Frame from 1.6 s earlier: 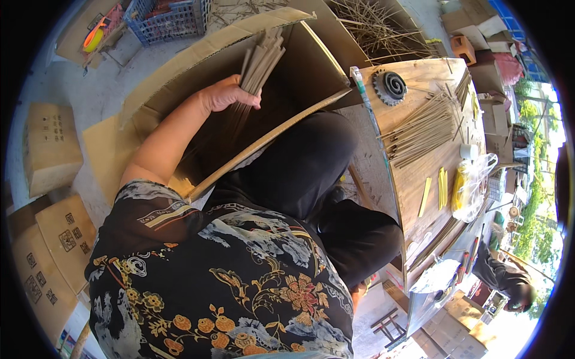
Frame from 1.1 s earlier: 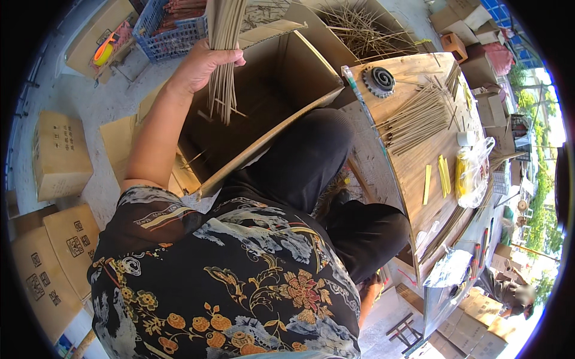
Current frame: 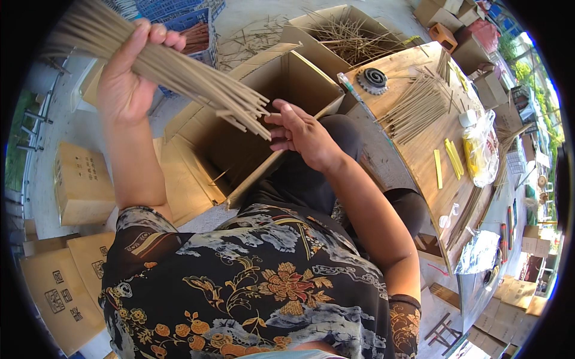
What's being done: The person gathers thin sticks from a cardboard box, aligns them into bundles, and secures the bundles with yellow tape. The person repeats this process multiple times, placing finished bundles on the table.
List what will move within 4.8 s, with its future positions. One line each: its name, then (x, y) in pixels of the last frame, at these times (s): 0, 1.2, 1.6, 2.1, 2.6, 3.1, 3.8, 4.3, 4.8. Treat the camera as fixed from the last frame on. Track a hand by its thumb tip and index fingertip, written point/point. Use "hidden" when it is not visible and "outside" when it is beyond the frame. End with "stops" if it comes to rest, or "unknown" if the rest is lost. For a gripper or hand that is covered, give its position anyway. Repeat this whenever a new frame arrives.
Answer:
bundle of thin brown sticks: (162, 65) (404, 142) (442, 138) (467, 136) (461, 123) (439, 88) (413, 69) (416, 70) (444, 122)
left hand: (137, 32)/(142, 32) (416, 99)/(424, 116) (470, 139)/(471, 128) (476, 158)/(479, 144) (472, 151)/(475, 139) (446, 64)/(449, 65) (409, 34)/(409, 35) (419, 39)/(422, 42) (452, 98)/(454, 112)
right hand: (288, 108)/(277, 106) (384, 200)/(374, 186) (401, 190)/(410, 168) (436, 144)/(445, 142) (429, 145)/(433, 139) (439, 152)/(434, 144) (416, 178)/(421, 174) (467, 80)/(460, 75) (426, 151)/(423, 145)

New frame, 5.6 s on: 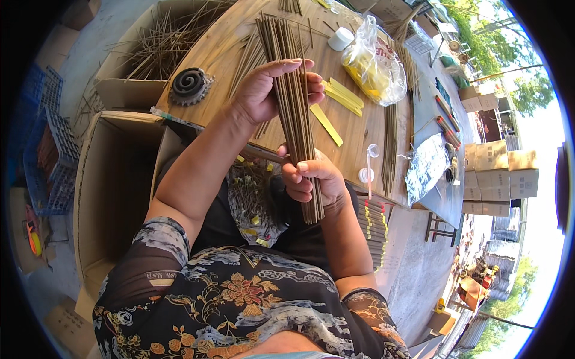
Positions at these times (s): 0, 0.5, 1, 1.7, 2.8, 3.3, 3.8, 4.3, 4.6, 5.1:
bundle of thin brown sticks: (293, 112) (292, 92) (289, 98) (292, 103) (254, 98) (294, 106) (292, 116) (298, 116) stops
left hand: (294, 64)/(313, 66) (292, 59)/(309, 51) (299, 66)/(312, 58) (308, 71)/(319, 68) (247, 28)/(254, 31) (295, 48)/(312, 58) (289, 72)/(317, 77) (293, 78)/(321, 80) (292, 83)/(325, 82) (299, 82)/(327, 80)
right hand: (302, 165)/(278, 150) (287, 164)/(289, 149) (290, 161)/(287, 153) (301, 160)/(294, 155) (312, 169)/(313, 175) (283, 160)/(283, 147) (302, 151)/(284, 143) (293, 162)/(284, 145) (303, 157)/(285, 146) (303, 159)/(286, 144)

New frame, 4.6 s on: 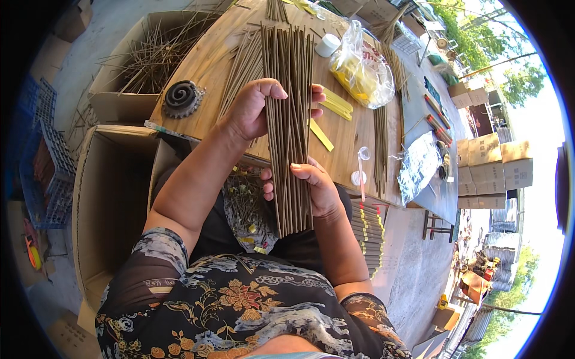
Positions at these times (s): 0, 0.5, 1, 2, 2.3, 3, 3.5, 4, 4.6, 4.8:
bundle of thin brown sticks: (289, 128) (291, 127) (290, 129) (278, 119) stops
left hand: (280, 93)/(313, 89) (287, 91)/(315, 88) (294, 95)/(311, 91) (284, 78)/(287, 70) (282, 75)/(286, 69) (286, 79)/(292, 72) (285, 78)/(290, 72) (284, 79)/(290, 72) (292, 81)/(293, 72) (293, 82)/(297, 81)
right hand: (294, 164)/(277, 154) (294, 166)/(277, 152) (298, 164)/(281, 149) (301, 150)/(298, 151) (306, 146)/(298, 149) (302, 148)/(300, 150) (293, 150)/(294, 150) (299, 145)/(300, 144) (283, 150)/(277, 150) (283, 151)/(278, 154)

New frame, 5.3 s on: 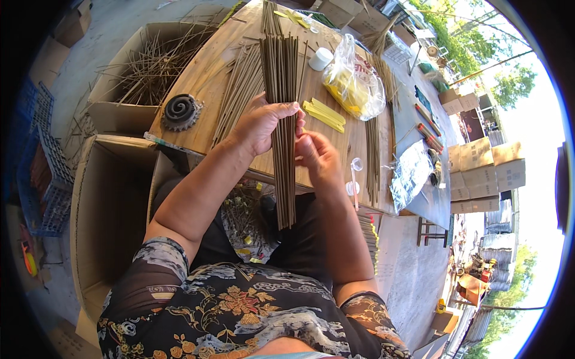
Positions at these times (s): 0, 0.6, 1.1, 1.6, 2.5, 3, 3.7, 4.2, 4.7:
bundle of thin brown sticks: (283, 128) (267, 123) (256, 122) (225, 107) (245, 97) (278, 99) (320, 97) (321, 94) (320, 99)
single thin brown stick: hidden (358, 66) (348, 85) hidden hidden hidden hidden hidden hidden
left hand: (295, 104)/(297, 105) (277, 93)/(280, 92) (265, 85)/(267, 83) (226, 58)/(237, 55) (250, 63)/(257, 57) (304, 97)/(301, 84) (333, 121)/(330, 97) (337, 120)/(334, 104) (340, 124)/(345, 95)
right hand: (303, 135)/(295, 137) (371, 29)/(366, 40) (349, 77)/(347, 78) (295, 69)/(297, 73) (253, 109)/(240, 127) (260, 168)/(266, 152) (283, 125)/(295, 104) (281, 139)/(283, 123) (275, 148)/(274, 130)

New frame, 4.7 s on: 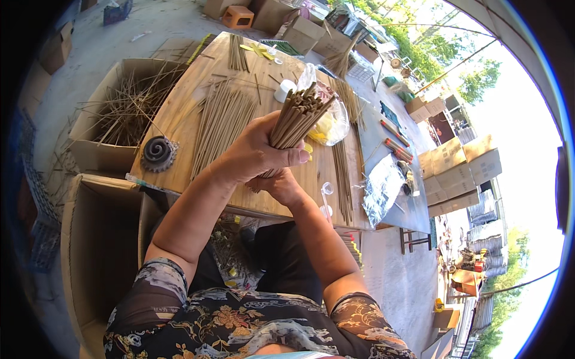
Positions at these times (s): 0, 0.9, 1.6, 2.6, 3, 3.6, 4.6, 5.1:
bundle of thin brown sticks: (286, 135) (299, 135) (298, 137) (298, 138) (299, 140) (298, 139) (255, 147) (249, 151)
left hand: (305, 158)/(307, 129) (323, 153)/(317, 140) (323, 152)/(315, 142) (323, 154)/(317, 143) (324, 154)/(317, 143) (322, 153)/(316, 141) (266, 122)/(267, 123) (251, 125)/(260, 127)
right hand: (249, 183)/(247, 166) (359, 111)/(355, 88) (357, 116)/(350, 99) (345, 98)/(349, 95) (347, 100)/(352, 98) (358, 22)/(342, 4) (244, 185)/(253, 188) (256, 168)/(253, 171)

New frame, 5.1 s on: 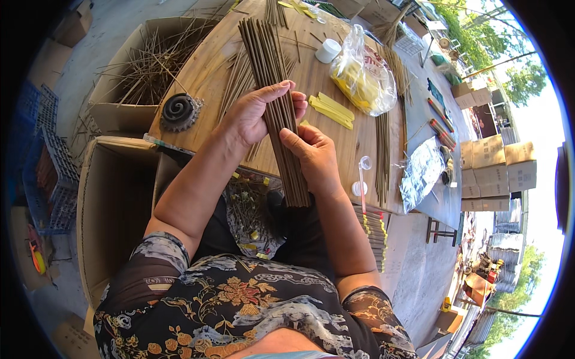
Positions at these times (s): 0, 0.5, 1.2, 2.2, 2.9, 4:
bundle of thin brown sticks: (279, 112) (281, 114) (285, 116) stops
left hand: (283, 83)/(294, 86) (283, 86)/(293, 89) (296, 96)/(305, 94) (277, 90)/(266, 81) (273, 88)/(257, 57) (281, 97)/(258, 55)
right hand: (286, 132)/(283, 135) (292, 128)/(287, 134) (273, 158)/(273, 162) (277, 167)/(277, 168) (292, 156)/(277, 168) (287, 153)/(275, 163)

